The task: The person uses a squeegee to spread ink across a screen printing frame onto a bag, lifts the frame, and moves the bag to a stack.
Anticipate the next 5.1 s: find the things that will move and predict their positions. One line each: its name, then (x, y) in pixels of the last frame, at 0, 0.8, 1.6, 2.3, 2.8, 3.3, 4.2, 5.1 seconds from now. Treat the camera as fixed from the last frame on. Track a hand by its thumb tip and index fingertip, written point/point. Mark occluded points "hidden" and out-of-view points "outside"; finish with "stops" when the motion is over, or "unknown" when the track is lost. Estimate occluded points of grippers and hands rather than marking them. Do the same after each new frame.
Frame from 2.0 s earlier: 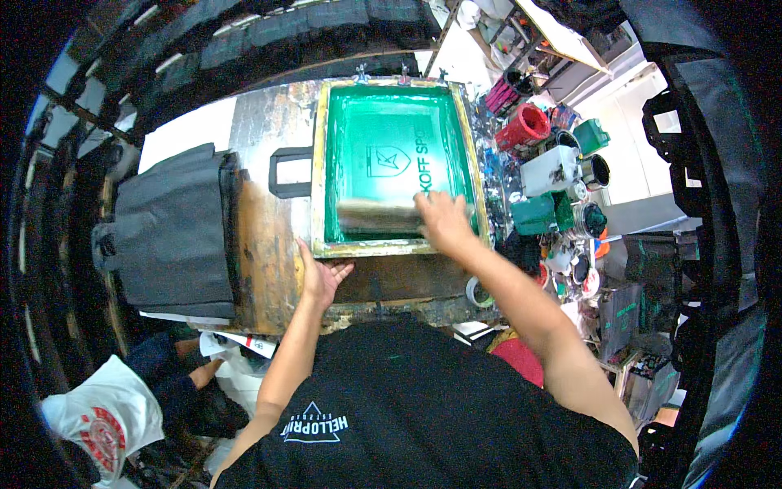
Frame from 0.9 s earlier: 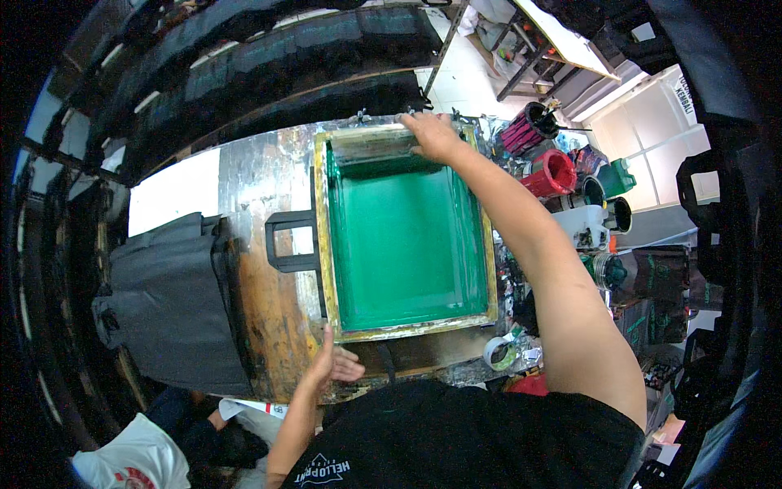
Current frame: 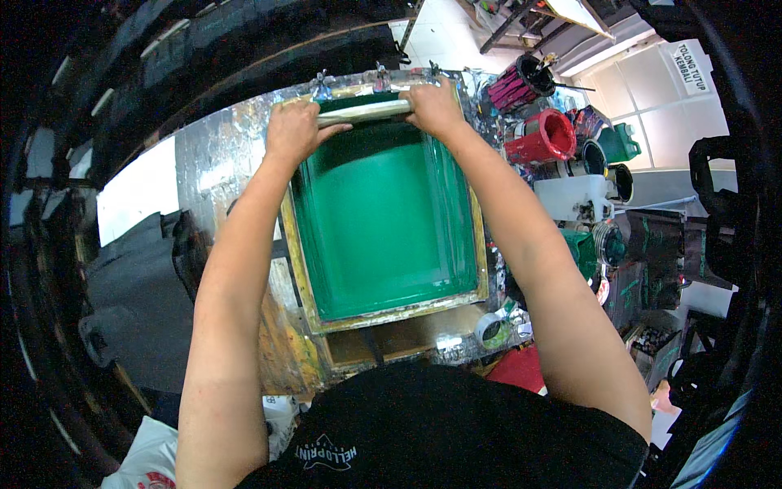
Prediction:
wooden squeegee: (364, 114) (379, 216) (389, 280) (396, 301) (389, 303) (419, 169) (370, 161) (360, 155)
screen printing frame with green ink: (381, 210) (381, 210) (381, 210) (381, 210) (387, 208) (400, 158) (376, 156) (369, 140)
black tote bag: (257, 233) (257, 233) (257, 233) (257, 233) (257, 233) (257, 233) (266, 336) outside
left hand: (346, 126)/(311, 119) (359, 236)/(327, 224) (373, 301)/(342, 281) (335, 320)/(304, 294) (319, 322)/(296, 294) (282, 231)/(223, 221) (155, 344)/(157, 337) (229, 311)/(213, 308)
right hand: (411, 118)/(406, 101) (426, 214)/(420, 198) (417, 284)/(421, 252) (418, 311)/(404, 298) (419, 310)/(410, 293) (415, 182)/(477, 132) (393, 170)/(448, 113) (387, 162)/(450, 103)

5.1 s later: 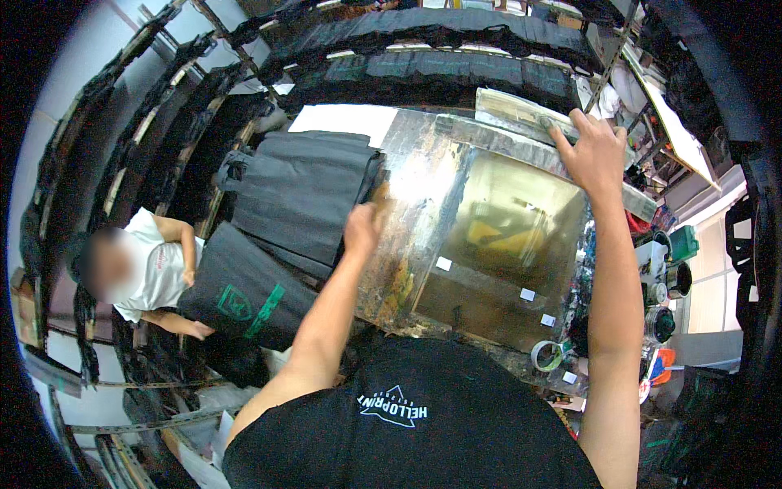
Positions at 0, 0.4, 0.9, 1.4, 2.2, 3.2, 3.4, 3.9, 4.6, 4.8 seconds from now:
wooden squeegee: (544, 126) (549, 124) (553, 126) (561, 129) (558, 122) (553, 121) (552, 121) (549, 150) (513, 245) (520, 233)
screen printing frame with green ink: (538, 156) (545, 157) (550, 160) (558, 160) (551, 155) (552, 157) (551, 157) (546, 185) (523, 214) (523, 213)
black tote bag: (303, 196) (303, 196) (311, 185) (414, 202) (501, 211) (517, 225) (516, 226) (435, 187) stops
left hand: (385, 214)/(374, 206) (361, 212)/(349, 210) (350, 189)/(342, 193) (485, 210)/(480, 211) (506, 301)/(509, 262) (516, 324)/(520, 282) (514, 324)/(519, 282) (448, 188)/(473, 182) (416, 238)/(438, 253) (417, 238)/(440, 250)
right hand: (553, 127)/(576, 124) (559, 131)/(582, 129) (559, 129)/(582, 128) (571, 132)/(593, 131) (557, 113)/(583, 122) (558, 126)/(581, 118) (557, 126)/(581, 119) (548, 157)/(573, 147) (533, 265)/(535, 240) (538, 258)/(546, 231)

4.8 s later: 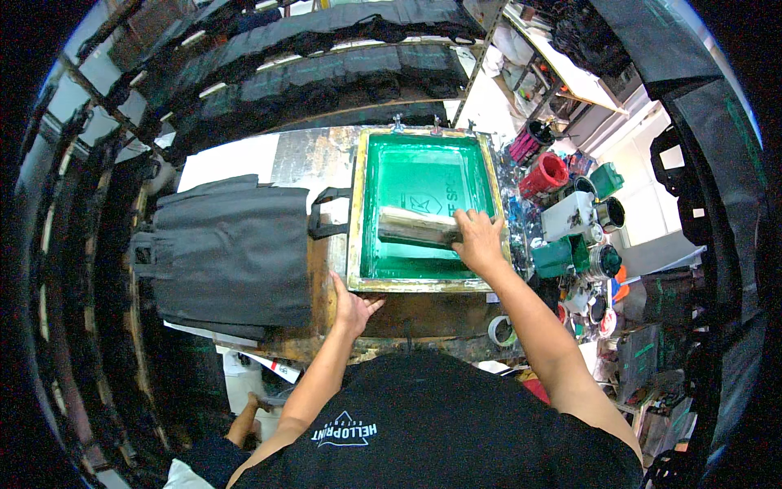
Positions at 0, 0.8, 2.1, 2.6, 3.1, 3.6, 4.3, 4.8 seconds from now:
wooden squeegee: (430, 227) (416, 223) (422, 140) (417, 144) (418, 158) (412, 148) (425, 181) (430, 251)
left hand: (329, 271)/(356, 271) (324, 268)/(354, 269) (333, 278)/(361, 290) (334, 277)/(365, 290) (330, 277)/(359, 296) (411, 153)/(388, 134) (413, 187)/(388, 180) (416, 261)/(391, 250)
right hand: (457, 246)/(456, 217) (440, 226)/(432, 211) (443, 148)/(438, 132) (430, 152)/(422, 131) (438, 163)/(430, 142) (432, 154)/(421, 142) (456, 191)/(453, 178) (464, 262)/(459, 248)

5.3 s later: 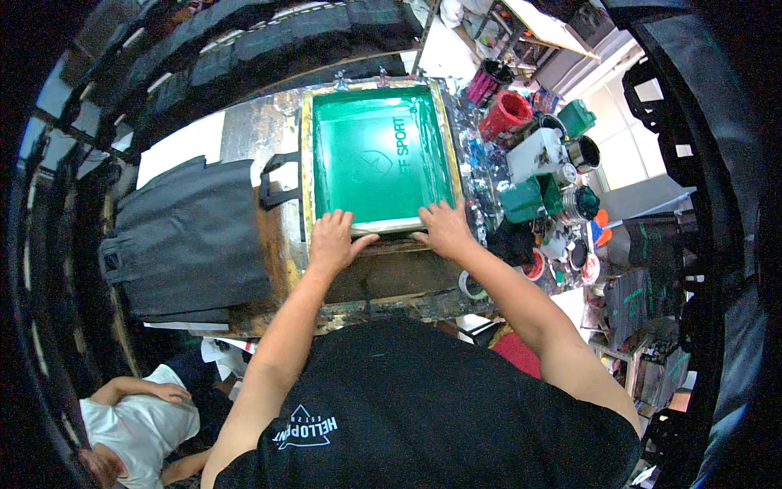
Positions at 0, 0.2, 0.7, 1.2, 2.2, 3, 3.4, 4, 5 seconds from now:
wooden squeegee: (387, 226) (381, 230) (383, 238) (382, 184) (362, 40) (356, 45) (358, 45) (354, 50) (342, 45)
screen printing frame with green ink: (381, 159) (381, 159) (381, 159) (385, 145) (366, 87) (376, 85) (376, 84) (371, 81) (367, 85)
black tote bag: (280, 181) (280, 181) (280, 181) (280, 181) (376, 167) (227, 295) (212, 309) (192, 406) (192, 406)
black tote bag: (193, 241) (193, 241) (193, 241) (193, 241) (193, 241) (193, 241) (193, 241) (176, 243) (244, 217)
left hand: (374, 238)/(348, 219) (355, 252)/(318, 213) (329, 272)/(307, 243) (308, 229)/(281, 202) (309, 203)/(300, 198) (135, 314)/(125, 302) (121, 336)/(115, 338) (223, 268)/(207, 279) (306, 146)/(287, 134)
right hand: (423, 233)/(426, 216) (405, 240)/(399, 220) (406, 249)/(396, 231) (397, 196)/(395, 164) (365, 35)/(400, 20) (370, 43)/(400, 27) (371, 43)/(399, 23) (387, 44)/(414, 24) (360, 41)/(391, 25)

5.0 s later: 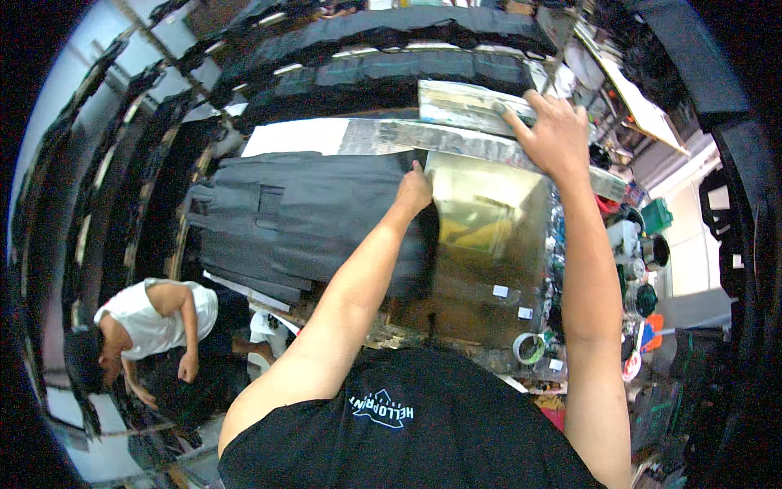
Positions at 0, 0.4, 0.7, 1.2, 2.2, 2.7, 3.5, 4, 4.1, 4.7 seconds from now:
wooden squeegee: (489, 110) (503, 114) (511, 112) (505, 116) (480, 241) (465, 257) (490, 161) (490, 161) (489, 156) (492, 167)
screen printing frame with green ink: (495, 147) (504, 155) (510, 146) (511, 152) (485, 218) (485, 219) (486, 229) (484, 220) stops
black tote bag: (352, 220) (452, 229) (478, 210) (485, 226) (393, 198) stops
left hand: (428, 180)/(414, 164) (454, 290)/(452, 267) (461, 258)/(464, 242) (480, 299)/(484, 270) (386, 258)/(414, 268) (391, 263)/(411, 274) (397, 275)/(415, 296) (439, 195)/(429, 186) (463, 171)/(451, 152) (481, 168)/(461, 155)
right hand: (504, 113)/(528, 104) (506, 108)/(535, 109) (511, 98)/(545, 114) (508, 105)/(543, 110) (502, 263)/(505, 236) (491, 272)/(488, 250) (510, 172)/(507, 147) (513, 168)/(505, 156) (515, 163)/(506, 151) (518, 183)/(519, 172)

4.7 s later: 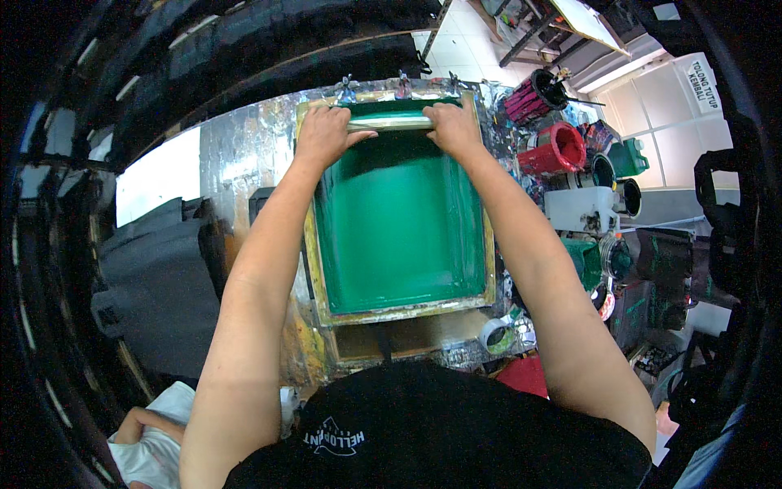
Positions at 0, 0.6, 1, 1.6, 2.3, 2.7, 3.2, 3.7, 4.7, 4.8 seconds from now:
wooden squeegee: (389, 123) (397, 229) (398, 282) (399, 286) (399, 293) (398, 292) (404, 191) (436, 83) (395, 101) (404, 102)
screen printing frame with green ink: (398, 210) (398, 210) (398, 210) (398, 210) (398, 210) (400, 205) (408, 171) (432, 115) (400, 114) (406, 114)
black tote bag: (260, 203) (260, 203) (260, 203) (260, 203) (260, 203) (260, 203) (260, 203) (404, 190) (188, 278) (189, 283)
left hand: (374, 134)/(341, 123) (381, 248)/(347, 234) (383, 298)/(352, 283) (382, 304)/(357, 290) (347, 322)/(308, 288) (338, 315)/(312, 291) (279, 259)/(215, 224) (343, 262)/(308, 249) (125, 374)/(126, 379) (126, 380)/(124, 388)
right hand: (430, 133)/(428, 118) (438, 233)/(433, 215) (439, 282)/(434, 267) (440, 288)/(434, 272) (416, 306)/(403, 290) (417, 304)/(404, 290) (388, 210)/(428, 151) (416, 98)/(475, 67) (364, 118)/(436, 81) (362, 120)/(435, 82)

